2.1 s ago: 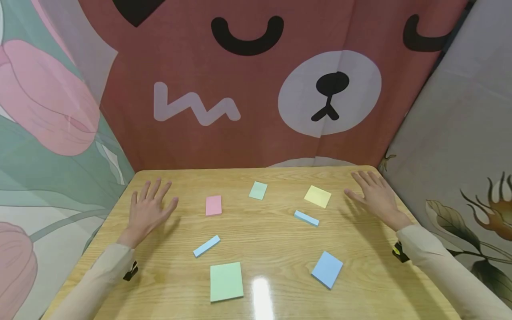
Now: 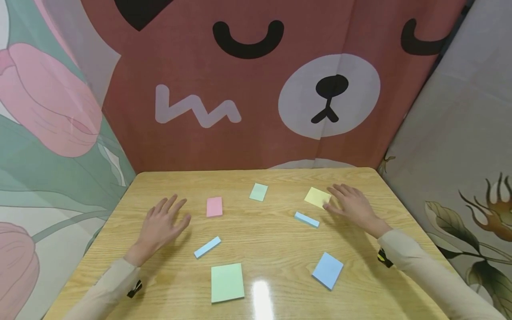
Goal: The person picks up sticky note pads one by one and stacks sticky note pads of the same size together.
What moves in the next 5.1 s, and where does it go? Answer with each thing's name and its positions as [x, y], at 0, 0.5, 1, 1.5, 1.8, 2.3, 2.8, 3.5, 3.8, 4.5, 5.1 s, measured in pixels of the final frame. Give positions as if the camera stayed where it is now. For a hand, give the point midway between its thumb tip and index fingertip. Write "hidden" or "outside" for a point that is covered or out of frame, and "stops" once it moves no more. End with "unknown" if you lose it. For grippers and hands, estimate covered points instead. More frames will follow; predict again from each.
left hand: [188, 209] [192, 212] [192, 213] [194, 213] [194, 214] [196, 215] [198, 218] [199, 219] [200, 221] [203, 226] [206, 231]
right hand: [329, 198] [324, 202] [319, 206] [318, 207] [316, 209] [312, 211] [311, 214] stops

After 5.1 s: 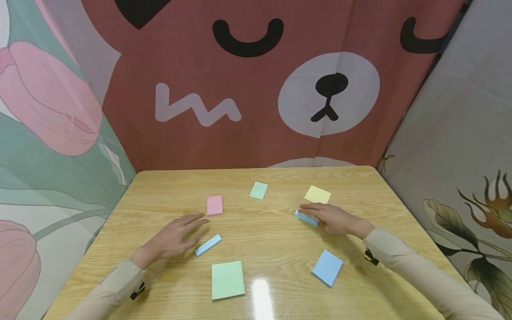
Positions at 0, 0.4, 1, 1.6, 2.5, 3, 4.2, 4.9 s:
left hand: [206, 229] [206, 231] [204, 237] [208, 242] [209, 241] [209, 242] [211, 246] [212, 248]

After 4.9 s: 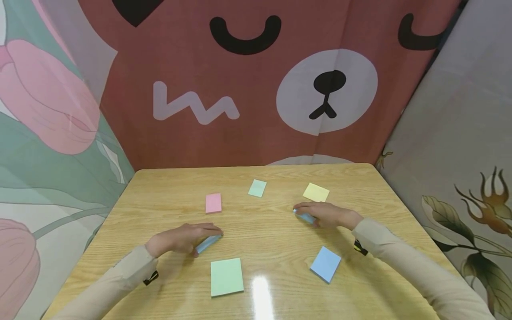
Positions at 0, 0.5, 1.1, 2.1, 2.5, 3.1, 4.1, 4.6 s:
narrow light blue sticky note pad: [208, 243] [210, 243] [218, 237] [236, 231] [238, 230] stops
left hand: [211, 246] [215, 246] [225, 238] [242, 230] [244, 230] [246, 232] [241, 231] [241, 231]

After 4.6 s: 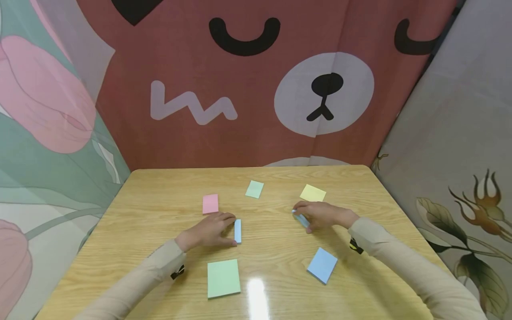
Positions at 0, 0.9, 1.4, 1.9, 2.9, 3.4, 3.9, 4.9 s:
narrow light blue sticky note pad: [302, 219] [302, 220] [302, 220] [302, 219] [304, 220] [302, 220] [296, 219] [282, 224]
right hand: [301, 224] [303, 223] [304, 223] [301, 224] [302, 227] [300, 227] [295, 227] [281, 230]

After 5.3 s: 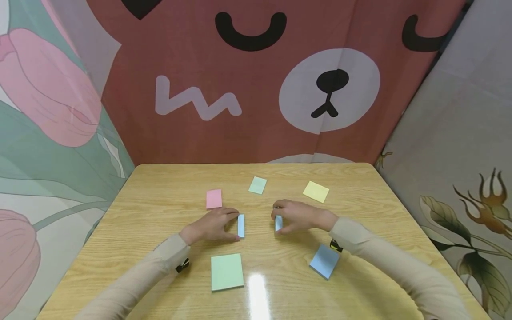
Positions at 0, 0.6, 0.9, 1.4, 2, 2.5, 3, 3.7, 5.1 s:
narrow light blue sticky note pad: [278, 222] [268, 226] [264, 226] [258, 225] [249, 226] [244, 227] stops
right hand: [278, 228] [267, 231] [262, 231] [256, 231] [247, 232] [242, 233] stops

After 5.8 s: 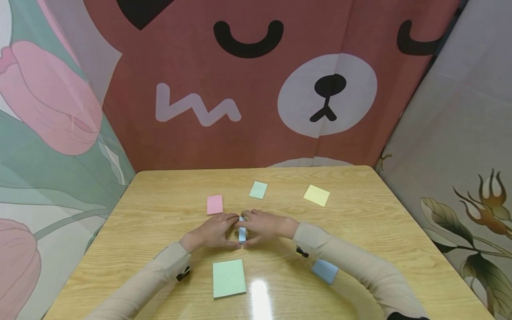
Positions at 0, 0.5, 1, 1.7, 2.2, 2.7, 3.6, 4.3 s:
left hand: [242, 232] [242, 232] [242, 232] [242, 232] [241, 231] [240, 231] [233, 215] [224, 204]
right hand: [240, 237] [247, 232] [260, 232] [274, 235] [283, 242] [293, 248] [307, 257] [319, 264]

